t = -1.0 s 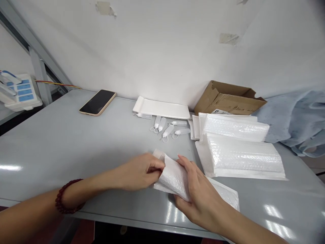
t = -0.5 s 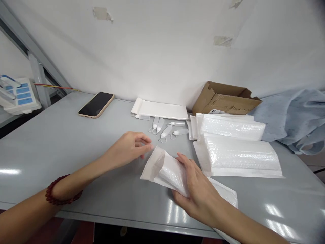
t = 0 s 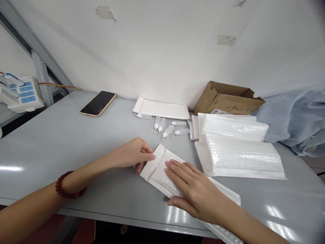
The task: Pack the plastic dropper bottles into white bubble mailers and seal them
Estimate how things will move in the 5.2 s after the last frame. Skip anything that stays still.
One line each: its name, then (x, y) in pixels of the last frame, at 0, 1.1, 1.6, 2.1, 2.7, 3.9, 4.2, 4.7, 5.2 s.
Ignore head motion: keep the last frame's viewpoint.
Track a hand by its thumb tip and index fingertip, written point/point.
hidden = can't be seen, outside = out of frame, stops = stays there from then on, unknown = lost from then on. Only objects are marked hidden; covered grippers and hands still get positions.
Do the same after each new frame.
white bubble mailer: (192, 189) (197, 196) (197, 193) (244, 171) (242, 122) (239, 125) stops
white bubble mailer: (162, 108) (162, 108) (162, 108) (162, 108) (162, 108) (162, 108) (165, 107) (163, 106) (165, 101)
right hand: (168, 204)/(164, 172) (167, 207)/(166, 165) (173, 211)/(168, 159) unknown

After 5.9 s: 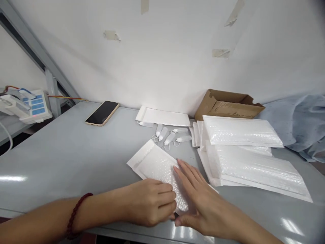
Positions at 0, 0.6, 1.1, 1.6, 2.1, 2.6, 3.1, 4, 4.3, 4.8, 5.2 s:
white bubble mailer: (170, 182) (177, 190) (184, 194) (189, 191) (188, 190) (186, 193) (186, 195) (186, 191) (186, 190) (188, 192) (189, 192)
plastic dropper bottle: (170, 138) (170, 138) (170, 138) (170, 138) (170, 138) (170, 138) (170, 138) (146, 156) hidden hidden hidden
left hand: (174, 208)/(171, 204) (162, 164)/(156, 174) (163, 151)/(167, 165) (143, 130)/(143, 128) (142, 133)/(142, 131) (162, 168)/(164, 175) (165, 149)/(162, 146) (138, 145)/(134, 150) (160, 170)/(157, 176) (154, 138)/(156, 135) (158, 131)/(154, 135)
right hand: (177, 221)/(173, 168) (176, 201)/(171, 169) (181, 194)/(177, 164) (182, 189)/(179, 164) (182, 189)/(180, 164) (181, 196)/(175, 168) (180, 195)/(174, 169) (182, 191)/(177, 166) stops

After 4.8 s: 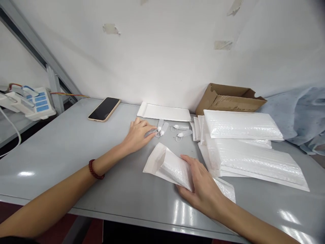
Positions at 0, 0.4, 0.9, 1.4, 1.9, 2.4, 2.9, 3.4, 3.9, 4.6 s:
white bubble mailer: (189, 180) (189, 180) (189, 178) (190, 179) (191, 180) (193, 185) (193, 194) (189, 190) (189, 187) (195, 191)
plastic dropper bottle: (160, 125) (160, 125) (153, 126) (161, 154) hidden hidden hidden hidden hidden hidden
left hand: (156, 133)/(157, 129) (159, 126)/(155, 129) (150, 130)/(149, 128) (157, 156)/(160, 158) (163, 164)/(164, 174) (161, 168)/(159, 177) (164, 166)/(173, 173) (168, 159)/(170, 165) (158, 152)/(156, 148) (162, 167)/(169, 170)
right hand: (183, 182)/(179, 158) (182, 182)/(179, 158) (183, 182)/(180, 157) (183, 180)/(181, 156) (184, 183)/(181, 157) (179, 187)/(180, 157) (189, 164)/(182, 161) (191, 162)/(187, 165) (172, 204)/(163, 172) (170, 214)/(163, 170)

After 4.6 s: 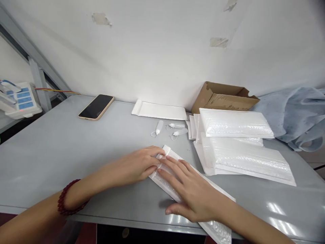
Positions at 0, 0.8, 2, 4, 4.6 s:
white bubble mailer: (190, 190) (191, 191) (216, 169) (238, 119) (238, 119)
white bubble mailer: (159, 110) (159, 110) (159, 110) (181, 171) (179, 182)
left hand: (158, 167)/(165, 169) (154, 171)/(167, 160) (166, 133)/(163, 140) (146, 157)/(155, 158) (143, 139)/(150, 130)
right hand: (165, 215)/(159, 170) (167, 206)/(156, 173) unknown

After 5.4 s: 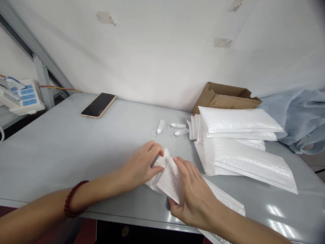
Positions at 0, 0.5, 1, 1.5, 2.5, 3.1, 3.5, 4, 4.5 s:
white bubble mailer: (196, 195) (195, 195) (197, 196) (192, 188) (193, 187) (194, 190) (195, 188) (193, 186) (195, 188)
plastic dropper bottle: (160, 127) (160, 127) (160, 127) (160, 127) (159, 147) hidden hidden hidden hidden
plastic dropper bottle: (181, 131) (181, 131) (181, 131) (181, 131) (181, 131) (181, 131) (182, 134) (154, 149) hidden
left hand: (162, 166)/(161, 159) (166, 170)/(161, 181) (169, 178)/(164, 181) (157, 136)/(155, 140) (156, 154)/(158, 156) (162, 136)/(165, 139) (174, 136)/(172, 139) (148, 141)/(144, 144) (165, 165)/(157, 177)
right hand: (177, 196)/(173, 160) (176, 191)/(174, 159) (172, 190)/(173, 158) (178, 186)/(177, 154) (178, 184)/(181, 150) (181, 190)/(179, 154) (182, 190)/(180, 153) (181, 183)/(182, 150) (182, 185)/(183, 150)

